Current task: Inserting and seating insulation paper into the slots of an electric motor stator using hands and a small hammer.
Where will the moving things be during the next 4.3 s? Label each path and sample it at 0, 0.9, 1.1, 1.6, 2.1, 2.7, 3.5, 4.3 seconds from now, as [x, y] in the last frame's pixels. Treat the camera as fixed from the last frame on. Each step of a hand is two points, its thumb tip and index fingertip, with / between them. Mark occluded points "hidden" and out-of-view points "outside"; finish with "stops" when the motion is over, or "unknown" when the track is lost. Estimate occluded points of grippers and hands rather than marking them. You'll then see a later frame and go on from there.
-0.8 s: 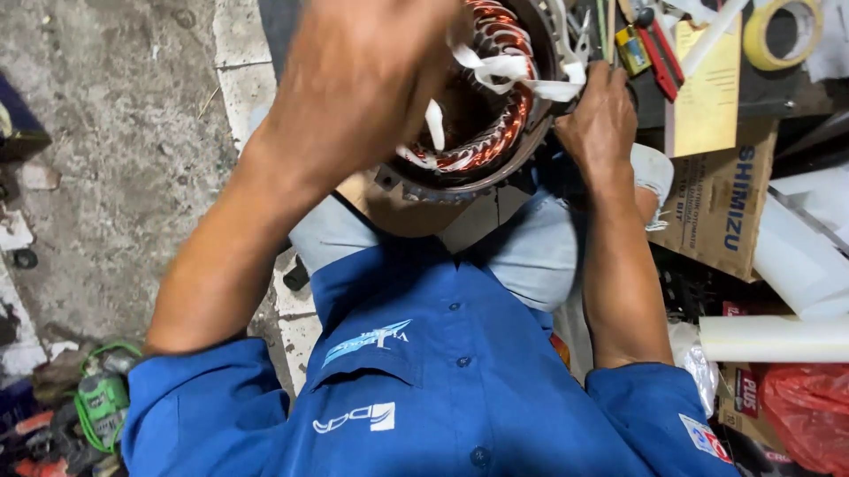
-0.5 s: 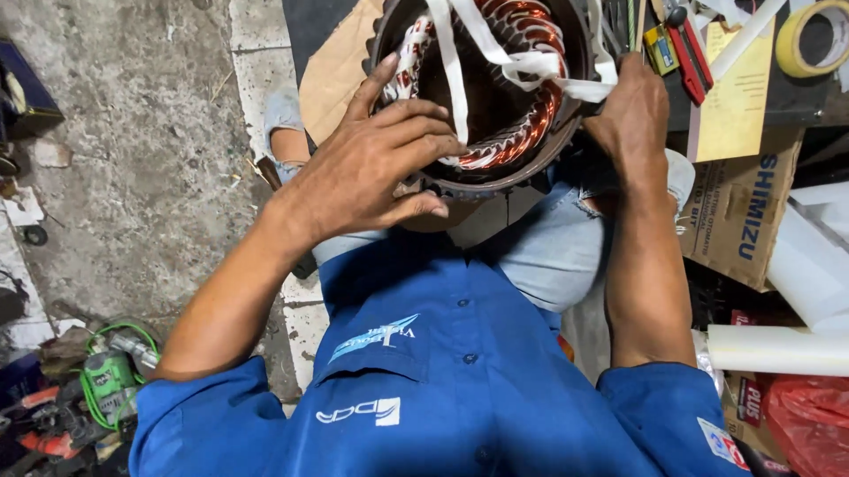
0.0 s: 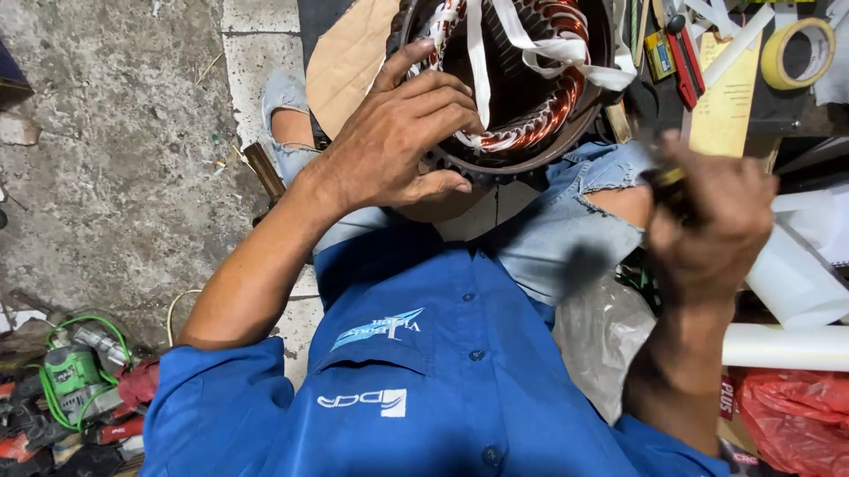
long-nose pliers with black and yellow handles: [667, 183] [535, 177] [537, 174] [526, 177] [538, 185] [529, 184] [536, 166] [537, 162]
white binding tape strip: [533, 50] [532, 59] [534, 58] [538, 51] [540, 59] [533, 71] [536, 57] [536, 60]
left hand: [479, 189]/[476, 128] [471, 192]/[472, 133] [479, 197]/[468, 134] [479, 194]/[469, 136] [464, 143]/[473, 133] [467, 138]/[468, 137] [461, 163]/[456, 153] [470, 172]/[462, 157]
right hand: [665, 174]/[667, 135] [567, 187]/[570, 141] [570, 185]/[571, 139] [561, 186]/[562, 148] [574, 190]/[569, 152] [559, 189]/[560, 156] [577, 174]/[570, 126] [582, 172]/[578, 137]

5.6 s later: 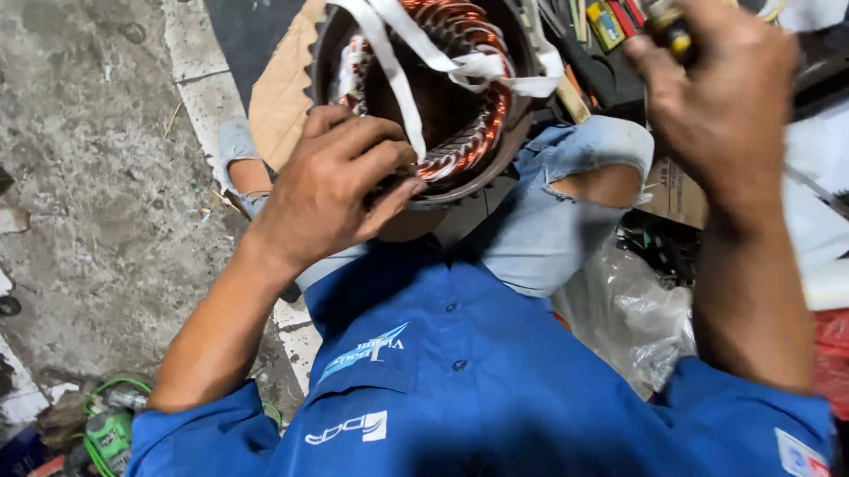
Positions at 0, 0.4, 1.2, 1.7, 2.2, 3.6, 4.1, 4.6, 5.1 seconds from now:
long-nose pliers with black and yellow handles: [667, 27] [553, 94] [533, 91] [590, 89] [489, 186] [479, 191] [488, 182] [463, 193] [476, 183]
white binding tape strip: [458, 66] [460, 58] [468, 60] [452, 58] [452, 60] [436, 71] stops
left hand: [419, 182]/[408, 169] [417, 160]/[407, 168] [420, 167]/[416, 155] [403, 170]/[401, 164] [386, 168]/[399, 156] [379, 176]/[383, 170] stops
right hand: [633, 59]/[647, 28] [553, 111]/[563, 94] [537, 103]/[541, 72] [578, 96]/[591, 66] [521, 180]/[500, 153] [513, 191]/[502, 181] [514, 198]/[513, 181] [502, 189]/[480, 176] [512, 186]/[505, 177]

